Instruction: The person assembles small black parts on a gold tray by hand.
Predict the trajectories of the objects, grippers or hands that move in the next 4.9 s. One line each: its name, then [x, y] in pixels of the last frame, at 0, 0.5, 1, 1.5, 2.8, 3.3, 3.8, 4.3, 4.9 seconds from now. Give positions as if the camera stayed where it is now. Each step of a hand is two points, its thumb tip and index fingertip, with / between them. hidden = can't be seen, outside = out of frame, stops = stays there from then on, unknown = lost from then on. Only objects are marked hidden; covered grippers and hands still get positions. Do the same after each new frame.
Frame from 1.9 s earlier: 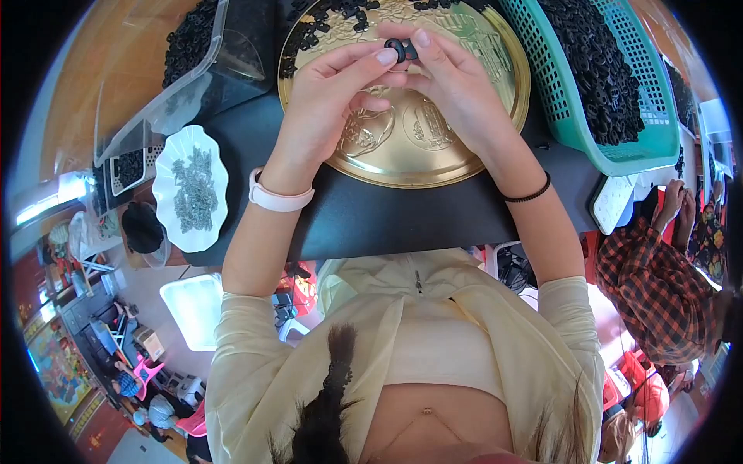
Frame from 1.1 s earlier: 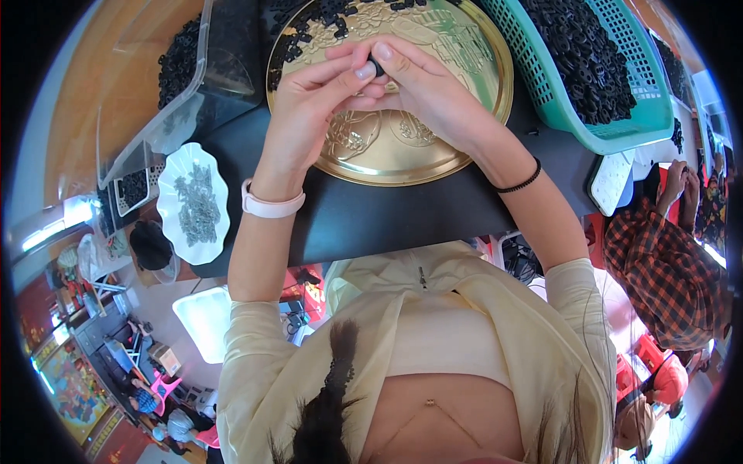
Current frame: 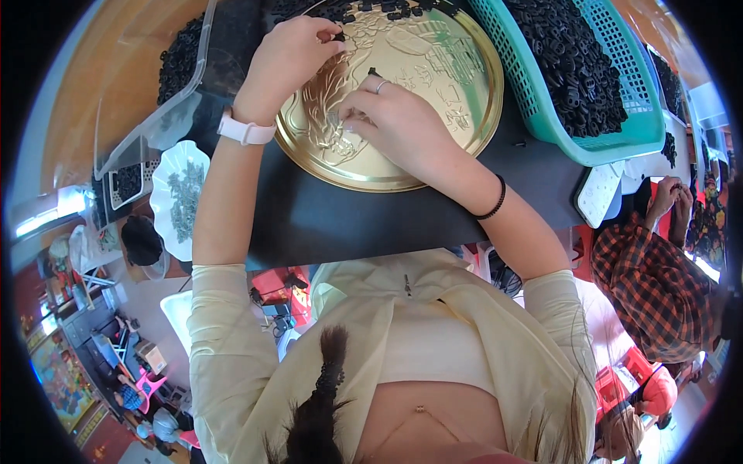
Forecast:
small black plastic insert: [339, 37] [337, 41] [347, 62] [354, 71] [389, 39] [393, 43] [379, 53] [374, 59] [380, 41]
black oval plastic shell: hidden hidden hidden hidden hidden hidden [333, 47] [340, 52] [349, 50]
left hand: [334, 40]/[334, 26] [339, 51]/[335, 37] [345, 70]/[348, 60] [345, 74]/[346, 63] [375, 42]/[379, 42] [377, 4]/outside [333, 56]/[335, 41] [339, 60]/[339, 49] [345, 64]/[343, 44]
right hand: [354, 127]/[350, 118] [352, 119]/[351, 112] [371, 73]/[377, 64] [368, 77]/[379, 64] [396, 50]/[393, 41] [400, 42]/[394, 39] [379, 60]/[375, 48] [378, 67]/[369, 54] [386, 51]/[381, 35]

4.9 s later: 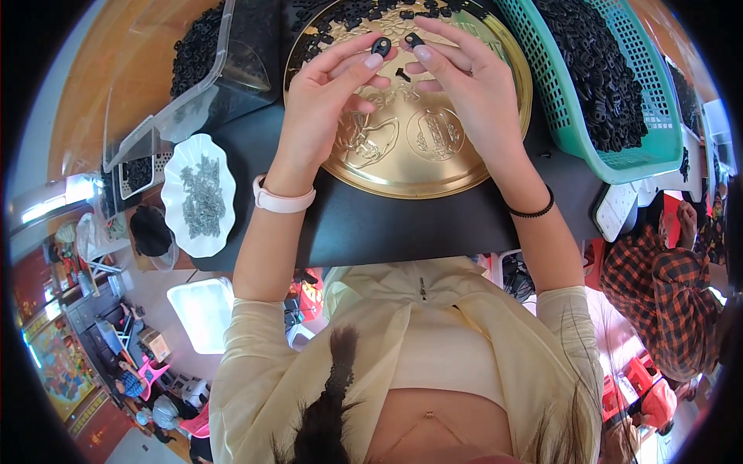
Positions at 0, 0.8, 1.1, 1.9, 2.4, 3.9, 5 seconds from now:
black oval plastic shell: [381, 48] [390, 50] [387, 50] [384, 52] [385, 52] outside hidden
left hand: [376, 61]/[374, 40] [381, 60]/[382, 43] [379, 60]/[379, 43] [382, 64]/[377, 47] [381, 62]/[378, 47] outside [368, 45]/[364, 35]
right hand: [421, 51]/[414, 34] [419, 55]/[415, 47] [416, 56]/[415, 49] [416, 57]/[416, 53] [415, 58]/[415, 53] [401, 58]/[382, 57] [406, 123]/[407, 117]

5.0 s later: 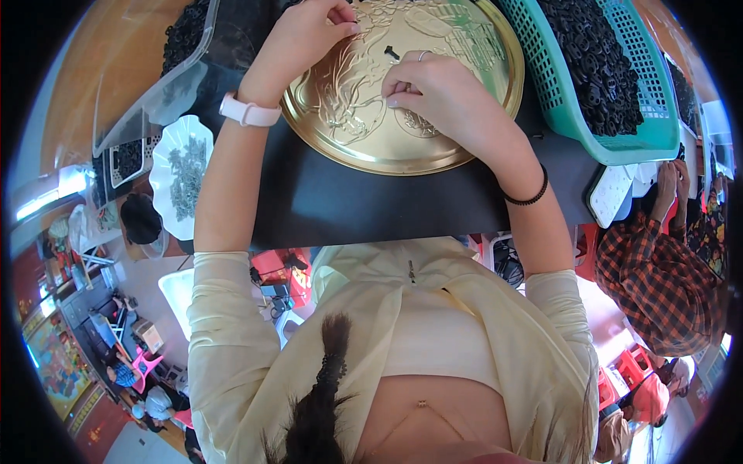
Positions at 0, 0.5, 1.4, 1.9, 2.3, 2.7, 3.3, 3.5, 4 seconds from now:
small black plastic insert: hidden [363, 44] [379, 45] [406, 24] [433, 18] [436, 21] [454, 14] [454, 14] [447, 14]
left hand: [357, 25]/[354, 16] [364, 50]/[370, 27] [376, 56]/[373, 48] [395, 41]/[393, 34] [341, 15]/outside [364, 20]/outside [217, 43]/[228, 3] [223, 84]/[233, 29] outside
right hand: [394, 101]/[396, 96] [392, 60]/[394, 49] [391, 47]/[386, 47] [406, 31]/[405, 17] [441, 18]/[441, 7] [446, 21]/[441, 12] [465, 18]/[461, 13] [464, 15]/[458, 10] [463, 16]/[456, 10]

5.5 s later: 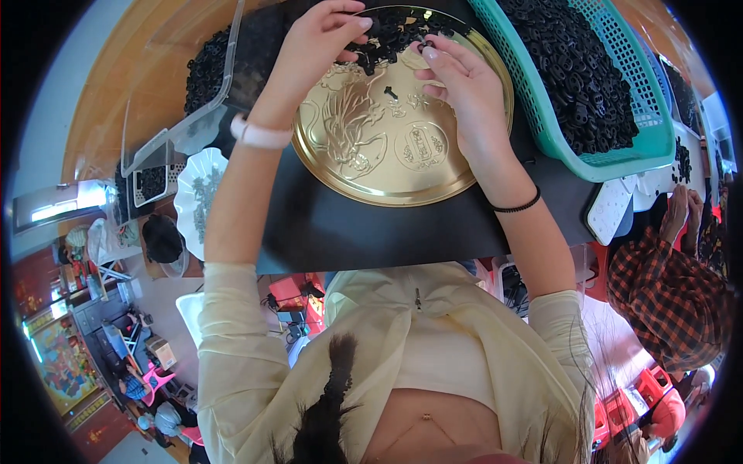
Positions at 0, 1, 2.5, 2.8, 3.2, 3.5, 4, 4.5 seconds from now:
small black plastic insert: [424, 46] [411, 57] [426, 57] [408, 58] [394, 64] [389, 60] [389, 63] [385, 68]
black oval plastic shell: hidden hidden [357, 62] [372, 57] [364, 61] [359, 59] [365, 65] [374, 72]
left hand: [365, 33]/[363, 24] [347, 73]/[351, 64] [352, 65]/[357, 49] [365, 65]/[367, 59] [356, 72]/[362, 54] [349, 76]/[346, 52] [364, 83]/[360, 55] [368, 82]/[367, 59]
right hand: [429, 51]/[424, 43] [413, 60]/[409, 53] [431, 59]/[426, 54] [414, 61]/[412, 54] [400, 69]/[400, 61] [397, 72]/[398, 57] [395, 76]/[398, 57] [393, 79]/[394, 60]

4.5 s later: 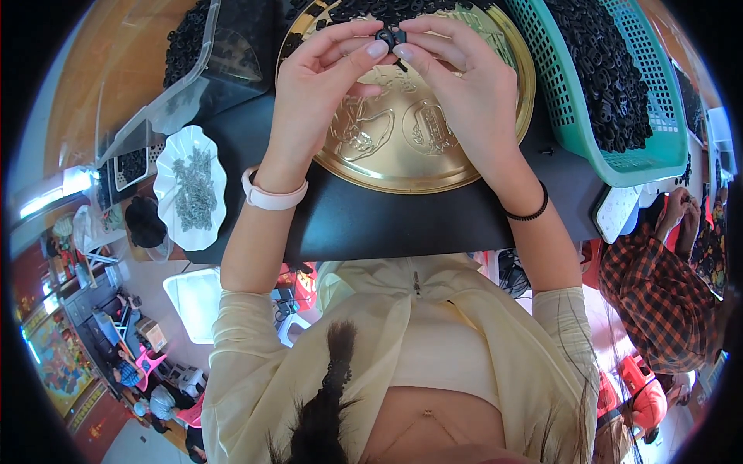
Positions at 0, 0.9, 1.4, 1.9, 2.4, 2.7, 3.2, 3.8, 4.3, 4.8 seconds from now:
black oval plastic shell: [384, 41] [378, 48] [385, 63] hidden hidden hidden hidden hidden hidden hidden
small black plastic insert: hidden hidden hidden hidden [373, 36] [377, 35] [387, 35] [382, 51] [380, 60] [427, 34]
left hand: [378, 52]/[377, 26] [363, 51]/[375, 32] [365, 66]/[387, 49] unknown
right hand: [408, 50]/[410, 30] [400, 58]/[398, 39] [391, 76]/[368, 40] [413, 64]/[403, 55] [383, 104]/[379, 88] [383, 46]/[384, 35] [396, 44]/[391, 28] [389, 56]/[383, 44] [389, 63]/[380, 51] [427, 38]/[424, 35]

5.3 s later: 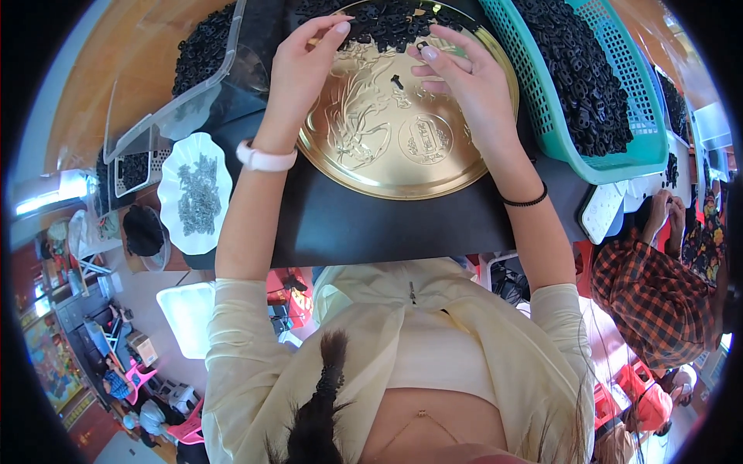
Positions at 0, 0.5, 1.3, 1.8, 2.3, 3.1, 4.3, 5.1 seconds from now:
small black plastic insert: [423, 48] [420, 51] [418, 48] [404, 63] [402, 64] [393, 73] stops
black oval plastic shell: hidden [358, 53] [363, 79] [363, 79] [363, 79] hidden hidden hidden
black oval plastic shell: hidden hidden hidden [367, 56] [355, 59] [380, 69] [378, 75] [385, 78]
left hand: [346, 31]/[348, 24] [355, 60]/[355, 42] [343, 46]/[344, 38] [344, 60]/[364, 49] [350, 65]/[354, 54] [362, 75]/[379, 53] [374, 83]/[380, 77] [375, 88]/[390, 82]
right hand: [429, 49]/[425, 42] [426, 55]/[423, 51] [425, 56]/[419, 44] [411, 67]/[406, 57] [409, 68]/[406, 59] [402, 80]/[396, 69] [399, 80]/[395, 68] [401, 75]/[363, 67]

